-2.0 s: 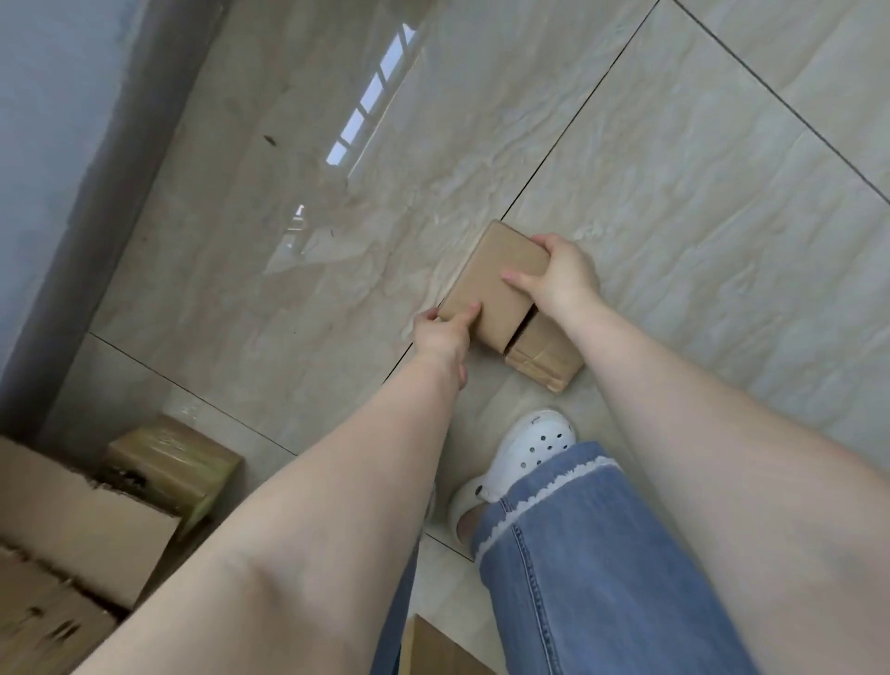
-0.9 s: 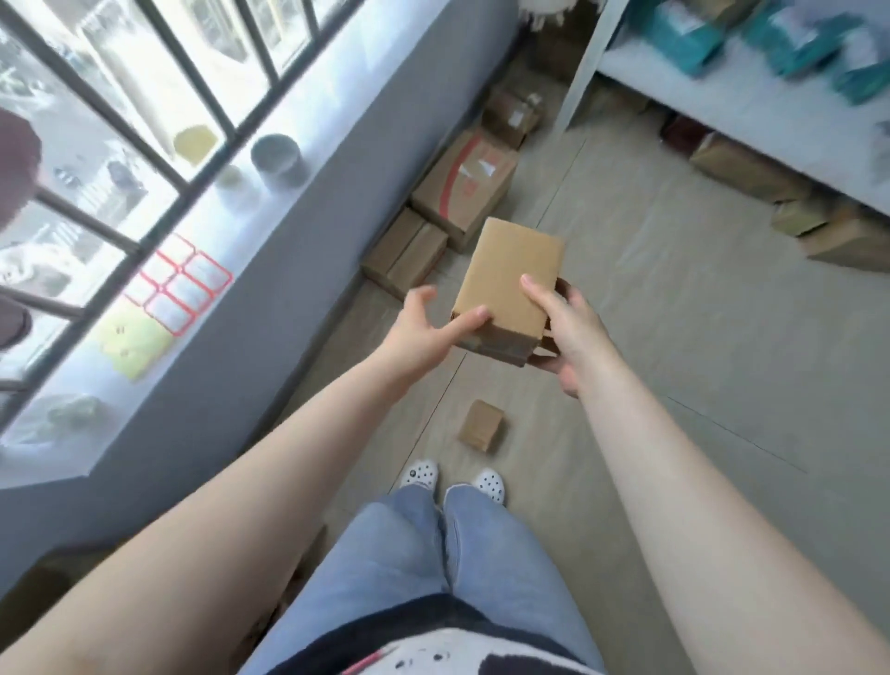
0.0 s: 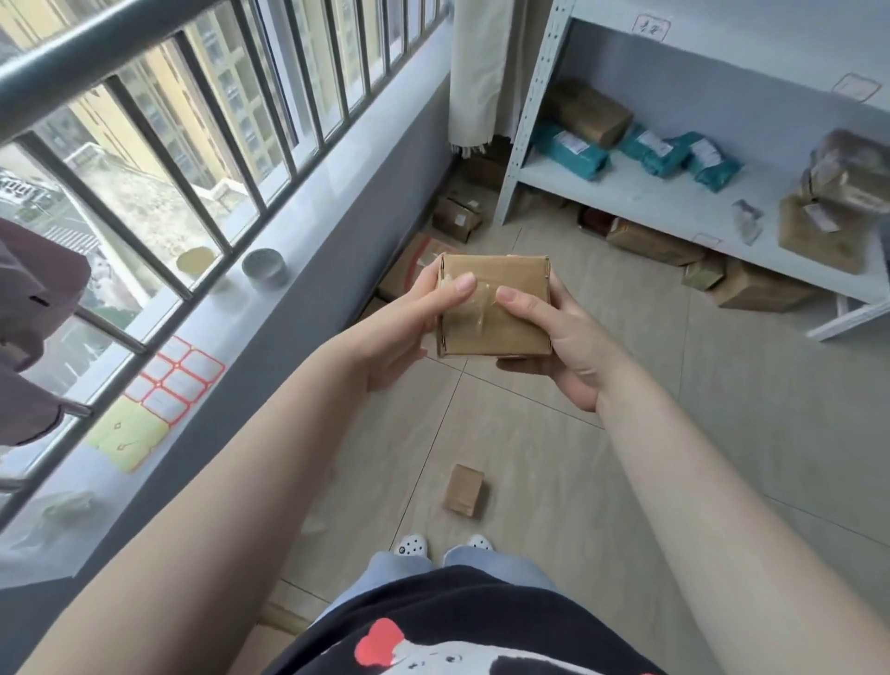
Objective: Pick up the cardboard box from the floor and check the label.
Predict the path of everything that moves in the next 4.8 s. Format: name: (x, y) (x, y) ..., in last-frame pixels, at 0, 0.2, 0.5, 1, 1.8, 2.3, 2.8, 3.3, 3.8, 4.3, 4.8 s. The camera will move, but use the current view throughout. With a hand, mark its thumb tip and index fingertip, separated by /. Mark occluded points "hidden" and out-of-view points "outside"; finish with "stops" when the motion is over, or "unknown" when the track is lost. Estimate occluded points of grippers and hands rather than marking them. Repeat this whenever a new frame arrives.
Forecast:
cardboard box with shipping label and handwritten characters: (495, 305) (495, 306) (491, 312) (483, 318) (485, 319) (478, 264) (477, 269) (499, 277) (599, 334) (793, 386) (845, 326)
left hand: (485, 284)/(478, 269) (486, 296)/(487, 270) (474, 271)/(485, 302) (481, 270)/(485, 313) (493, 321)/(469, 268) (482, 252)/(407, 265) (489, 271)/(424, 220) (505, 287)/(452, 254) (593, 352)/(587, 321) (798, 398)/(778, 370) (858, 335)/(826, 313)
right hand: (493, 293)/(497, 268) (501, 281)/(499, 273) (490, 306)/(508, 251) (490, 293)/(495, 276) (497, 288)/(503, 273) (504, 267)/(509, 268) (489, 277)/(529, 250) (511, 287)/(522, 264) (606, 353)/(615, 327) (808, 401)/(794, 379) (868, 338)/(852, 320)

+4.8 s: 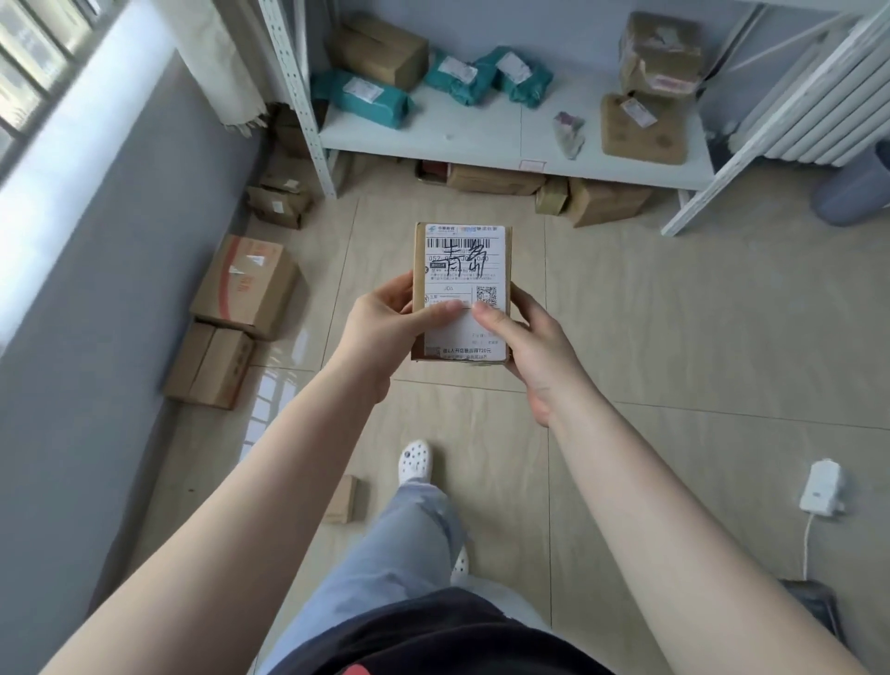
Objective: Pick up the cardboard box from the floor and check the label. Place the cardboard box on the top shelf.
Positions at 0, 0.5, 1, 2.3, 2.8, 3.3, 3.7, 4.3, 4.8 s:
cardboard box with shipping label and handwritten characters: (462, 292) (481, 128) (477, 7) outside outside outside outside outside outside
left hand: (459, 305)/(449, 279) (476, 121)/(472, 111) outside outside outside outside outside outside outside
right hand: (471, 306)/(482, 279) (486, 123)/(495, 113) outside outside outside outside outside outside outside

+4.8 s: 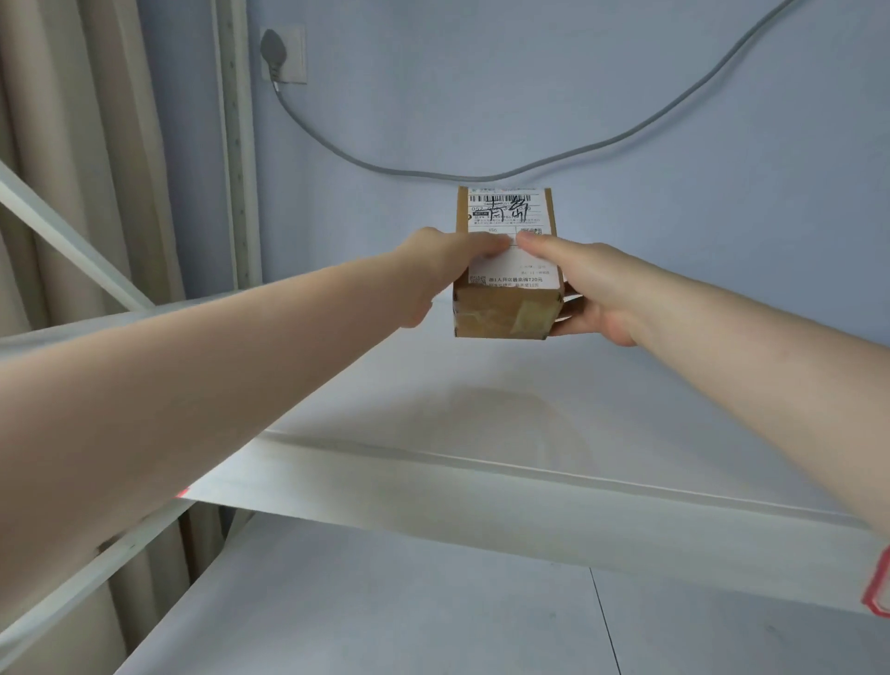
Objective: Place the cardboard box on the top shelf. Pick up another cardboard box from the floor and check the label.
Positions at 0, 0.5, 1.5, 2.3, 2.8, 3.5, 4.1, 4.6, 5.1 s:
cardboard box with shipping label and handwritten characters: (508, 263) (501, 303) (508, 312) (508, 310) (509, 309) (507, 315) (507, 315) hidden hidden
left hand: (517, 239)/(488, 254) (502, 269)/(488, 282) (513, 313)/(491, 311) (511, 307)/(492, 313) (512, 303)/(478, 303) (445, 262)/(450, 252) outside unknown
right hand: (515, 241)/(510, 268) (517, 264)/(515, 299) (498, 296)/(520, 315) (505, 310)/(515, 312) (497, 305)/(511, 311) (505, 260)/(504, 265) outside unknown

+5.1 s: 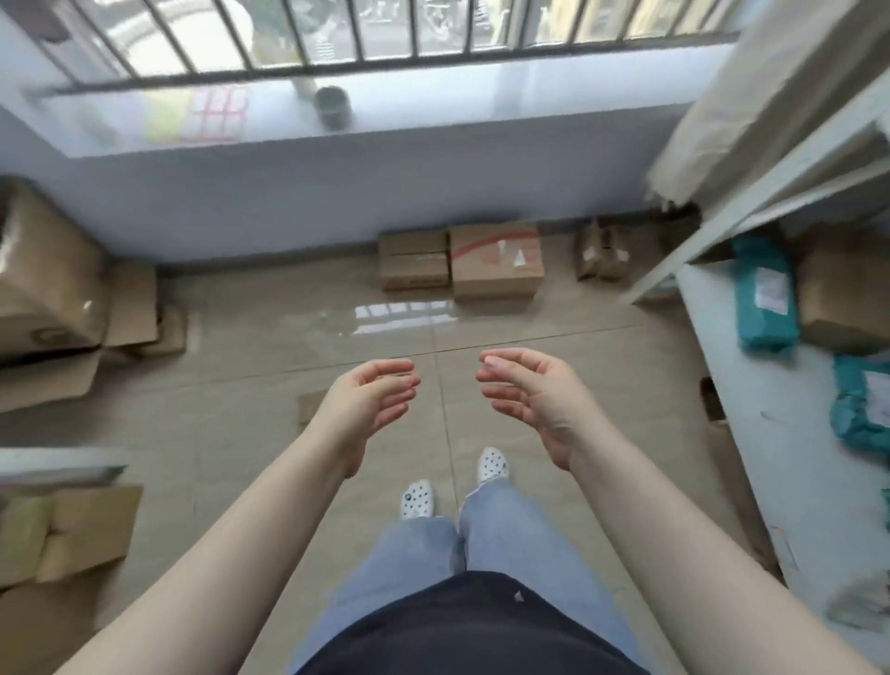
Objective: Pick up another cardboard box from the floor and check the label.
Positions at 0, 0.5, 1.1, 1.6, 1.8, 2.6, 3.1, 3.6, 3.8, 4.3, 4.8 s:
small cardboard box with label and handwritten numbers: (310, 408) (310, 408) (310, 408) (310, 408) (310, 408) (310, 408) (310, 408) (310, 408) (320, 409) (293, 355) (206, 260)
left hand: (411, 383)/(415, 368) (219, 415)/(214, 398) outside outside outside (163, 316)/(175, 314) (271, 373)/(274, 371) (317, 401)/(319, 389) (316, 401)/(313, 391) (278, 339)/(290, 329) (167, 236)/(251, 199)
right hand: (483, 363)/(479, 359) (286, 364)/(285, 366) (97, 423)/(99, 425) (51, 355)/(55, 359) (71, 315)/(71, 321) (190, 338)/(186, 342) (281, 394)/(277, 401) (319, 411)/(322, 426) (317, 409)/(313, 413) (281, 351)/(292, 366) (191, 248)/(220, 273)

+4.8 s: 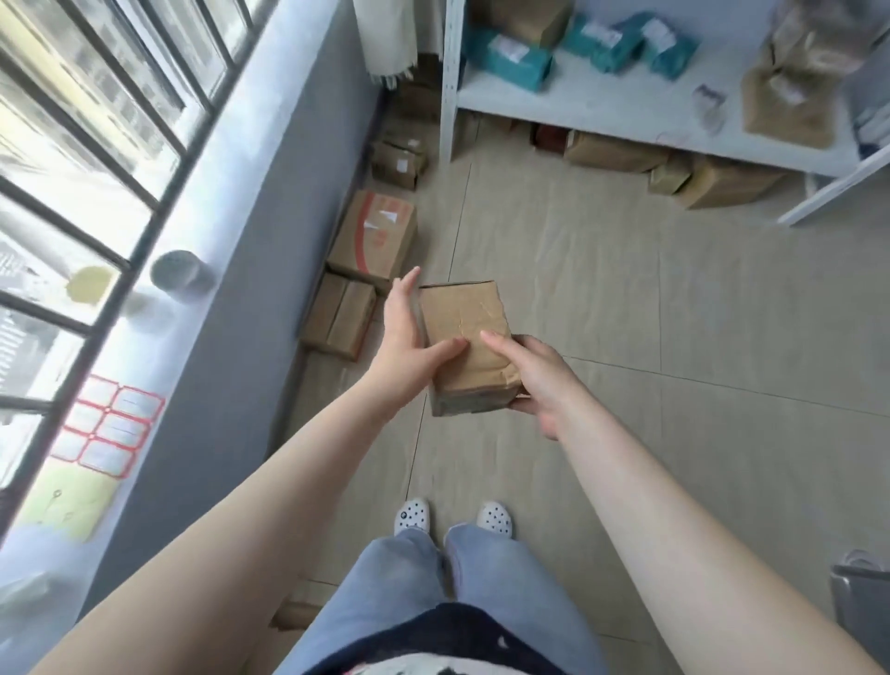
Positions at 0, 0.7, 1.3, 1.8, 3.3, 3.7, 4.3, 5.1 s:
small cardboard box with label and handwritten numbers: (469, 347) (500, 319) (477, 315) (484, 322) (500, 302) (508, 304) (550, 306) (676, 171)
left hand: (472, 341)/(422, 276) (497, 305)/(425, 227) (442, 257)/(472, 315) (471, 342)/(452, 286) (504, 315)/(435, 235) (509, 334)/(487, 273) (556, 328)/(558, 282) (714, 156)/(707, 124)
right hand: (479, 332)/(482, 340) (509, 314)/(520, 263) (480, 322)/(506, 216) (529, 281)/(531, 245) (512, 331)/(536, 284) (517, 327)/(541, 292) (570, 316)/(578, 290) (731, 138)/(715, 137)

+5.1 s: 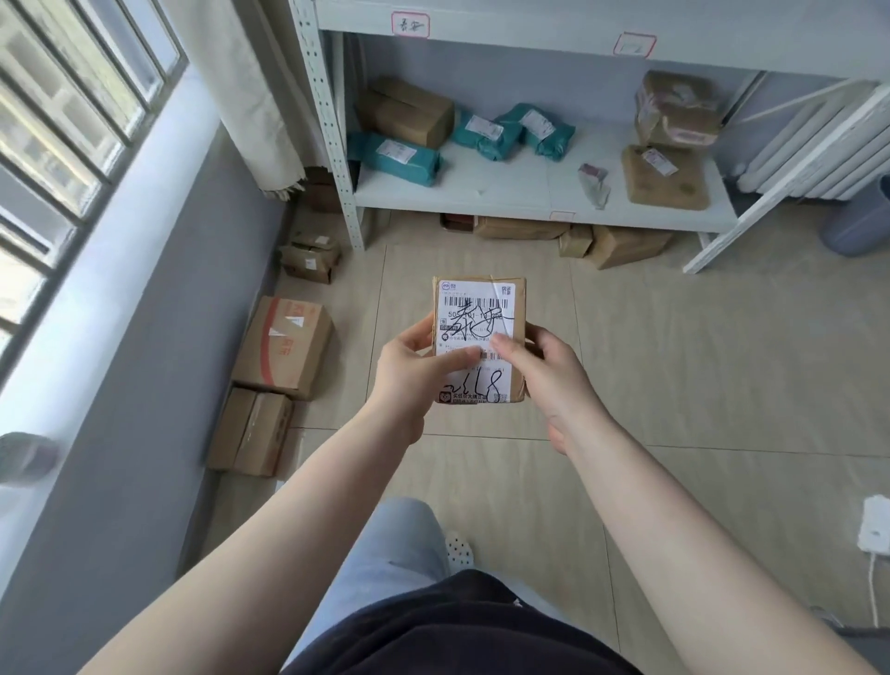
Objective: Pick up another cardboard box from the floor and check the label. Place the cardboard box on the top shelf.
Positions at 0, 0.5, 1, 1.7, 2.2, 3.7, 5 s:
small cardboard box with label and handwritten numbers: (478, 341) (481, 190) (502, 113) outside outside outside outside
left hand: (480, 356)/(474, 319) (482, 199)/(478, 172) (504, 120)/(500, 95) outside outside outside outside
right hand: (495, 334)/(493, 322) (493, 189)/(493, 186) (512, 110)/(513, 112) outside outside outside outside

